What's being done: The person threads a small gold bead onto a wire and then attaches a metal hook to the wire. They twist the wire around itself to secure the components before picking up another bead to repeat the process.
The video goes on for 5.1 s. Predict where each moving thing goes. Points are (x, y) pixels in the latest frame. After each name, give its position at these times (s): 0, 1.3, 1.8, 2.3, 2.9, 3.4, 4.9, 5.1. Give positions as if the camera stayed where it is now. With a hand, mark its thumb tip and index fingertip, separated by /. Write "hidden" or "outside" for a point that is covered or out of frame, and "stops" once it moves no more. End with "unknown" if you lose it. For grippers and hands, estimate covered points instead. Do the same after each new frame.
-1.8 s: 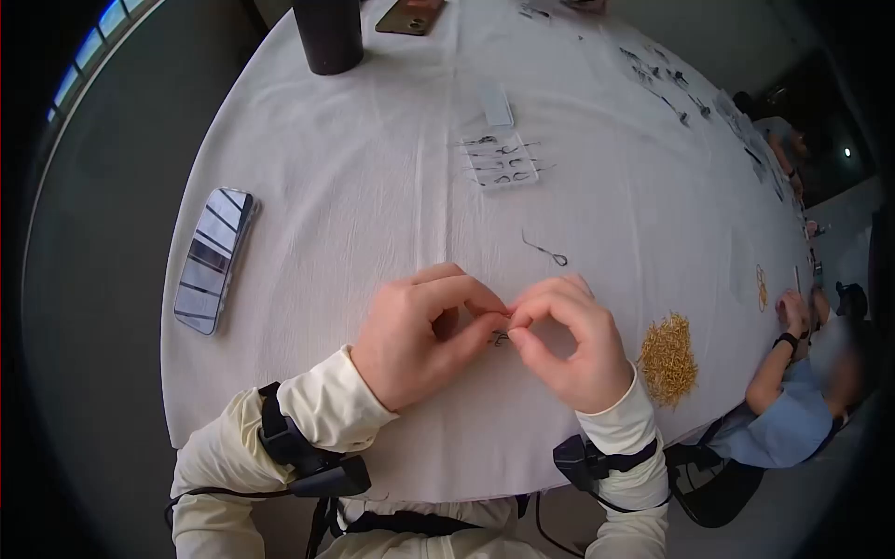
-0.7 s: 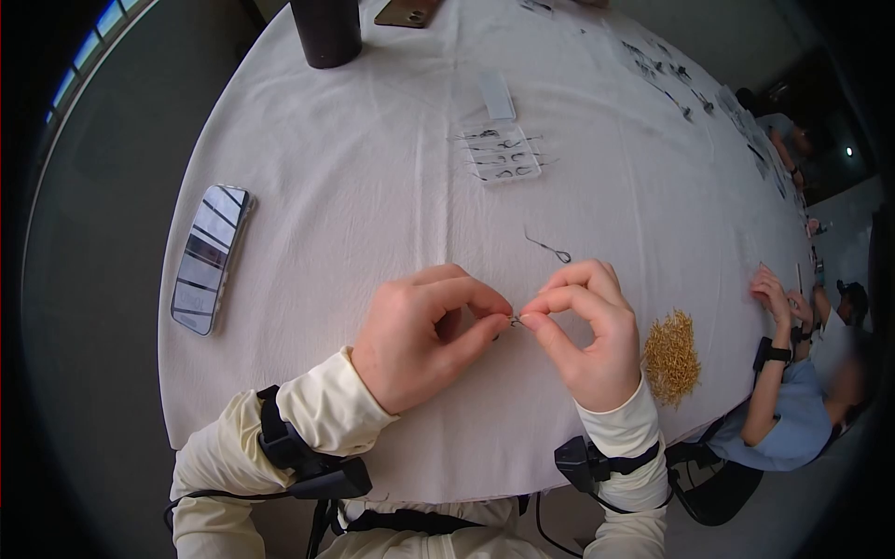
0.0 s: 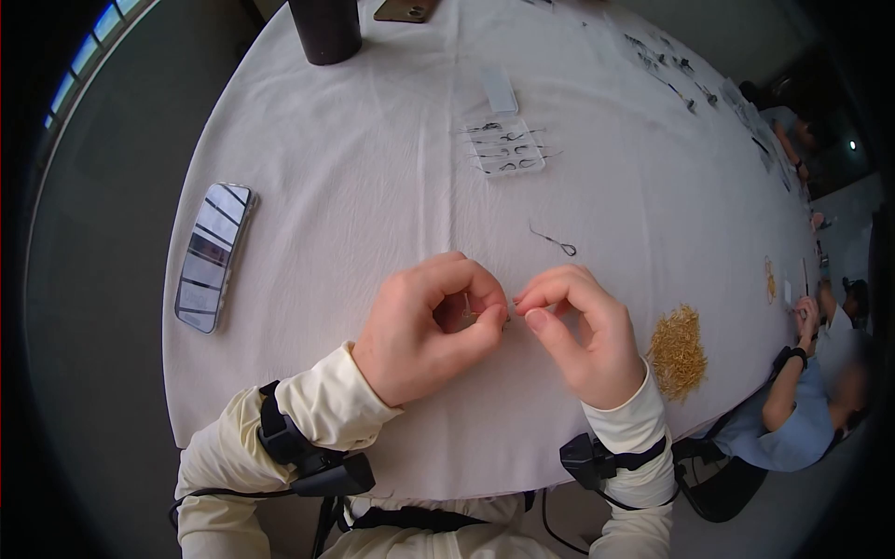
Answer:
small metal hook and wire assembly: (508, 319) (522, 329) (523, 327) (511, 329) (512, 345) (525, 344) (529, 317) (529, 318)
left hand: (491, 319)/(486, 314) (502, 332)/(496, 324) (496, 321)/(488, 320) (506, 310)/(498, 309) (507, 344)/(521, 317) (506, 340)/(520, 325) (520, 322)/(514, 325) (518, 322)/(510, 324)
right hand: (529, 320)/(528, 310) (531, 314)/(525, 315) (532, 324)/(529, 316) (518, 331)/(519, 324) (518, 338)/(515, 332) (528, 334)/(517, 332) (538, 321)/(547, 311) (536, 326)/(541, 310)

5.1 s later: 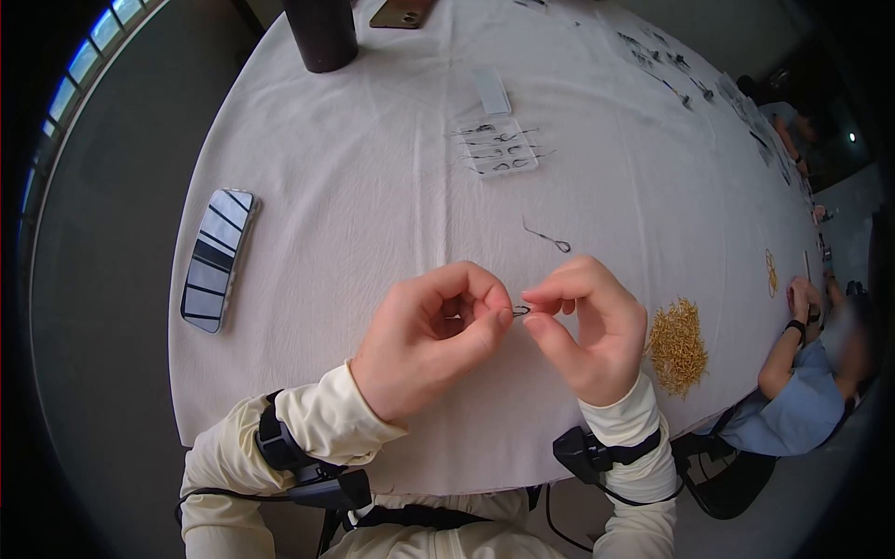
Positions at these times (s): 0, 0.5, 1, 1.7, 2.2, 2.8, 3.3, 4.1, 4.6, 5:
small metal hook and wire assembly: (520, 310) (516, 311) (525, 310) (535, 325) (528, 337) (541, 337) (547, 327) (538, 318) (533, 302) (525, 302)
left hand: (509, 315)/(502, 316) (499, 318)/(495, 316) (461, 274)/(495, 262) (477, 279)/(488, 265) (512, 314)/(509, 315) (499, 319)/(507, 324) (506, 277)/(499, 300) (498, 283)/(487, 267) (513, 294)/(500, 277) (493, 308)/(492, 289)
right hand: (528, 319)/(531, 303) (529, 318)/(534, 305) (536, 309)/(530, 302) (541, 330)/(533, 322) (537, 338)/(529, 336) (550, 334)/(541, 332) (559, 323)/(542, 326) (545, 313)/(529, 317) (547, 298)/(532, 293) (537, 300)/(534, 300)

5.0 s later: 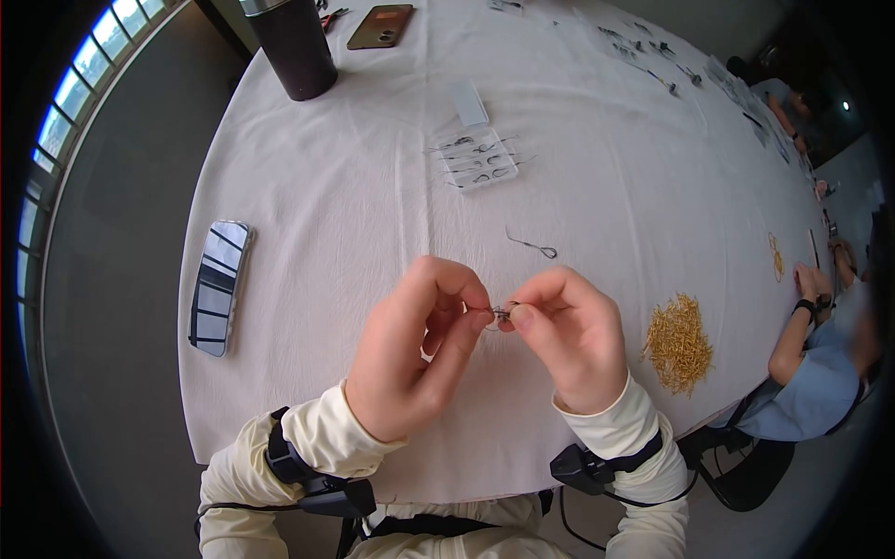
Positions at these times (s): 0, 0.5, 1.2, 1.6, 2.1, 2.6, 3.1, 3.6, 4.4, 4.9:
small metal hook and wire assembly: (502, 314) (507, 311) (506, 314) (505, 316) (511, 307) (500, 324) (495, 317) (499, 316) (495, 303) (480, 301)
left hand: (471, 322)/(466, 304) (481, 325)/(472, 304) (477, 344)/(502, 319) (482, 337)/(492, 341) (481, 321)/(441, 296) (473, 316)/(447, 292) (467, 316)/(451, 291) (471, 323)/(467, 305) (476, 317)/(475, 319) (455, 321)/(458, 306)
right hand: (514, 311)/(511, 312) (515, 318)/(530, 317) (521, 338)/(521, 324) (524, 334)/(531, 320) (528, 308)/(522, 300) (513, 318)/(507, 317) (505, 325)/(520, 317) (510, 329)/(515, 322) (516, 326)/(509, 302) (520, 344)/(494, 306)

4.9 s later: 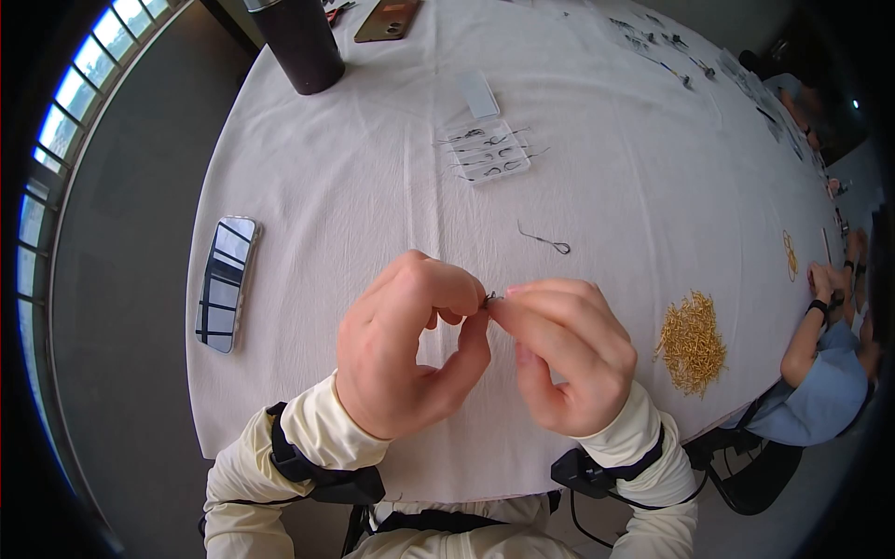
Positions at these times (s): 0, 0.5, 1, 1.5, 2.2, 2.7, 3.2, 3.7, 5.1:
small metal hook and wire assembly: (489, 299) (502, 312) (505, 313) (508, 315) (504, 329) (516, 341) (519, 343) (517, 356) (521, 368)
left hand: (464, 320)/(466, 305) (481, 329)/(468, 310) (487, 328)/(468, 304) (484, 330)/(464, 306) (488, 330)/(462, 297) (500, 338)/(481, 313) (503, 340)/(481, 311) (512, 346)/(484, 306) (516, 356)/(480, 317)
right hand: (531, 343)/(504, 305) (519, 340)/(514, 318) (520, 338)/(519, 322) (515, 339)/(515, 325) (533, 336)/(539, 322) (523, 327)/(527, 323) (531, 332)/(534, 332) (530, 342)/(525, 334) (532, 353)/(539, 345)

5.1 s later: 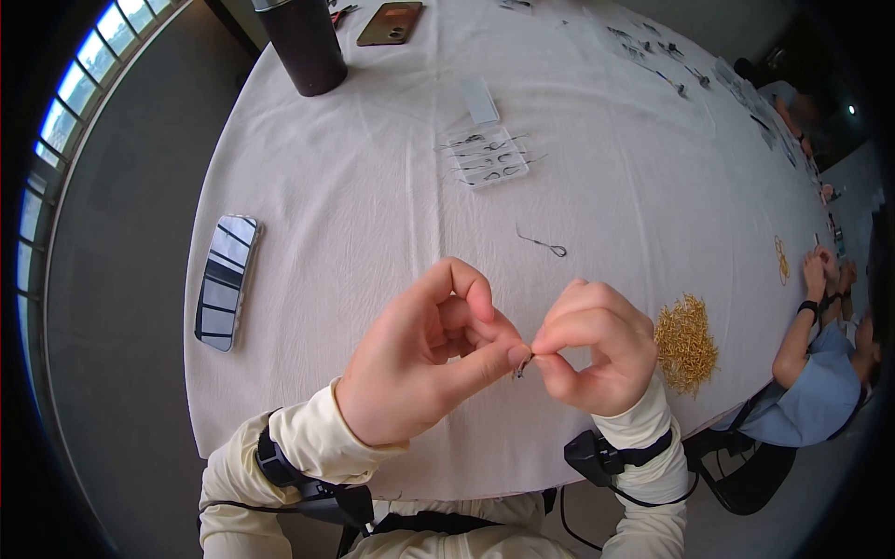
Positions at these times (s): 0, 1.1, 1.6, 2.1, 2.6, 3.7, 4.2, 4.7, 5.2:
small metal hook and wire assembly: (523, 365) (527, 355) (530, 345) (532, 333) (533, 325) (521, 331) (544, 316) (539, 314) (526, 321)
left hand: (518, 353)/(484, 315) (518, 343)/(488, 312) (524, 371)/(489, 316) (517, 347)/(480, 308) (506, 318)/(465, 306) (497, 316)/(461, 306) (501, 324)/(483, 287) (513, 334)/(511, 321) (508, 316)/(513, 342)
right hand: (532, 350)/(540, 342) (538, 342)/(547, 339) (534, 338)/(543, 331) (537, 327)/(537, 323) (543, 316)/(548, 317) (535, 313)/(518, 325) (560, 297)/(541, 307) (555, 289)/(537, 302) (538, 300)/(522, 312)

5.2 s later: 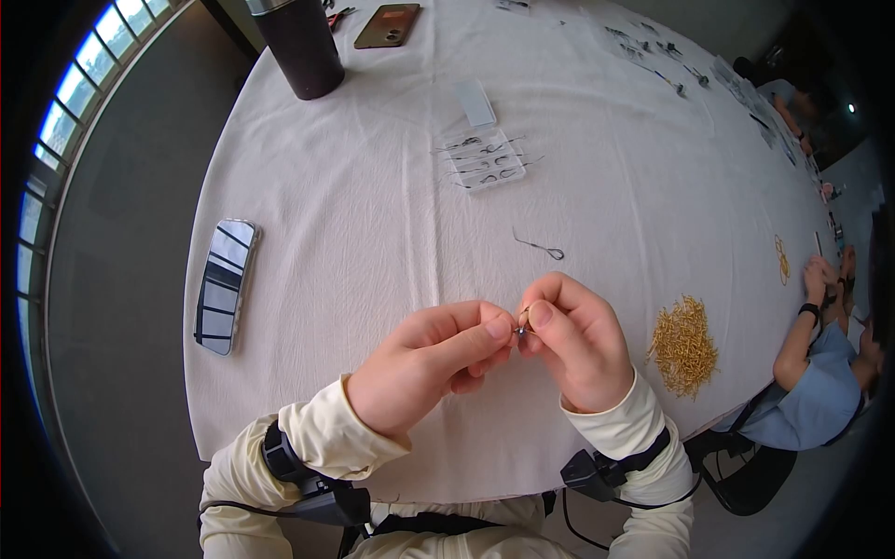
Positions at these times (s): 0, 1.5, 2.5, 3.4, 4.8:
left hand: (503, 320)/(508, 346) (500, 332)/(491, 332) (497, 306)/(498, 320) (498, 305)/(498, 337) (477, 300)/(487, 314)
right hand: (533, 305)/(517, 317) (525, 325)/(526, 322) (541, 303)/(522, 310) (517, 326)/(508, 328) (525, 308)/(513, 312)

